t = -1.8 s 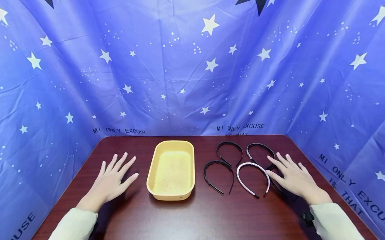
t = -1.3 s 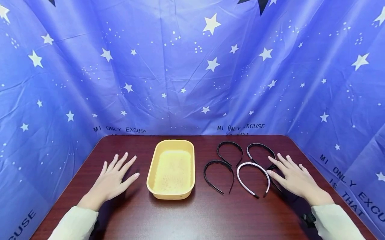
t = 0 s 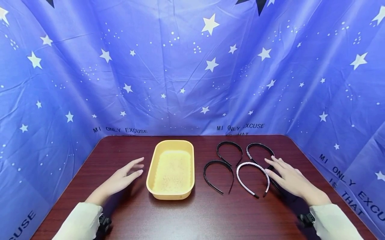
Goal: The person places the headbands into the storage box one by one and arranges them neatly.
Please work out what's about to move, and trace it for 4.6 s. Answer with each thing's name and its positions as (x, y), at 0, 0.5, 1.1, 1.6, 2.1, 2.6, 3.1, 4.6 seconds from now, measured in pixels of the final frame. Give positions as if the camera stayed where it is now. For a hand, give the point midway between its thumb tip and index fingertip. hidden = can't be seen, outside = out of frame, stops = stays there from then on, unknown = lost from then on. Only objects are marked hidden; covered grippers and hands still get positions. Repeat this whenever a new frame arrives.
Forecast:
left hand: (144, 166) (146, 164) (150, 163) (153, 164) stops
right hand: (270, 166) (267, 167) (264, 169) (257, 170) (247, 170) (240, 167) (232, 165) (229, 163)

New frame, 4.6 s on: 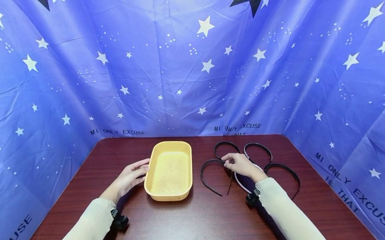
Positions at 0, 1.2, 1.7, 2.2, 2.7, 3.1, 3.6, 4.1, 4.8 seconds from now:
black toothed headband: (216, 176) (215, 169) (206, 167) (193, 168) (182, 167) (175, 167) (169, 169) (167, 174) (168, 176)
right hand: (227, 163) (225, 155) (216, 153) (203, 154) (193, 154) (186, 154) (181, 156) (178, 160) (179, 161)

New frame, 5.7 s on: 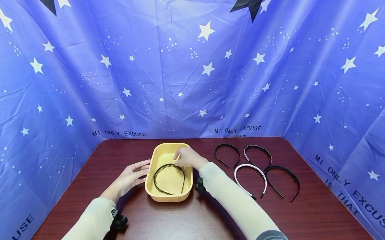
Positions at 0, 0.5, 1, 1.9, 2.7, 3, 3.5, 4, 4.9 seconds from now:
right hand: (177, 163) (176, 160) (178, 158) (194, 155) (223, 152) (230, 154) (242, 157) (254, 163) (263, 170)

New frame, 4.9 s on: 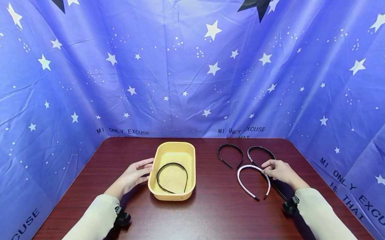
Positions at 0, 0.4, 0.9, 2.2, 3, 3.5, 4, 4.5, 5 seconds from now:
pale pink headband: (254, 181) (254, 181) (254, 181) (252, 179) (245, 175) (236, 171) (227, 170) (219, 169) (211, 168)
right hand: (266, 171) (265, 173) (265, 171) (263, 168) (256, 164) (247, 160) (238, 159) (229, 157) (220, 156)

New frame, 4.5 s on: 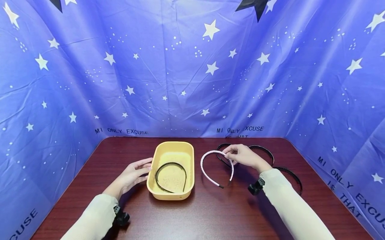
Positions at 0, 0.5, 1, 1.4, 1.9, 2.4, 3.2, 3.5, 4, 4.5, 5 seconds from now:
pale pink headband: (217, 168) (209, 167) (198, 167) (191, 168) (182, 170) (176, 170) (171, 174) stops
right hand: (227, 156) (219, 155) (208, 154) (201, 155) (192, 155) (186, 156) (181, 160) stops

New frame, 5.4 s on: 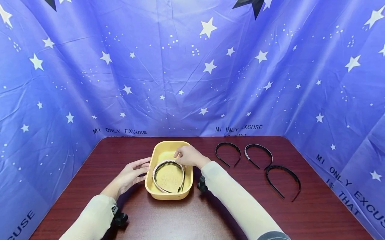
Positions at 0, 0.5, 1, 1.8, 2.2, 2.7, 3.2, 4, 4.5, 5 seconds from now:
right hand: (178, 160) (178, 159) (177, 159) (183, 156) (193, 155) (210, 154) (230, 153) (261, 157) (274, 161) (292, 165)

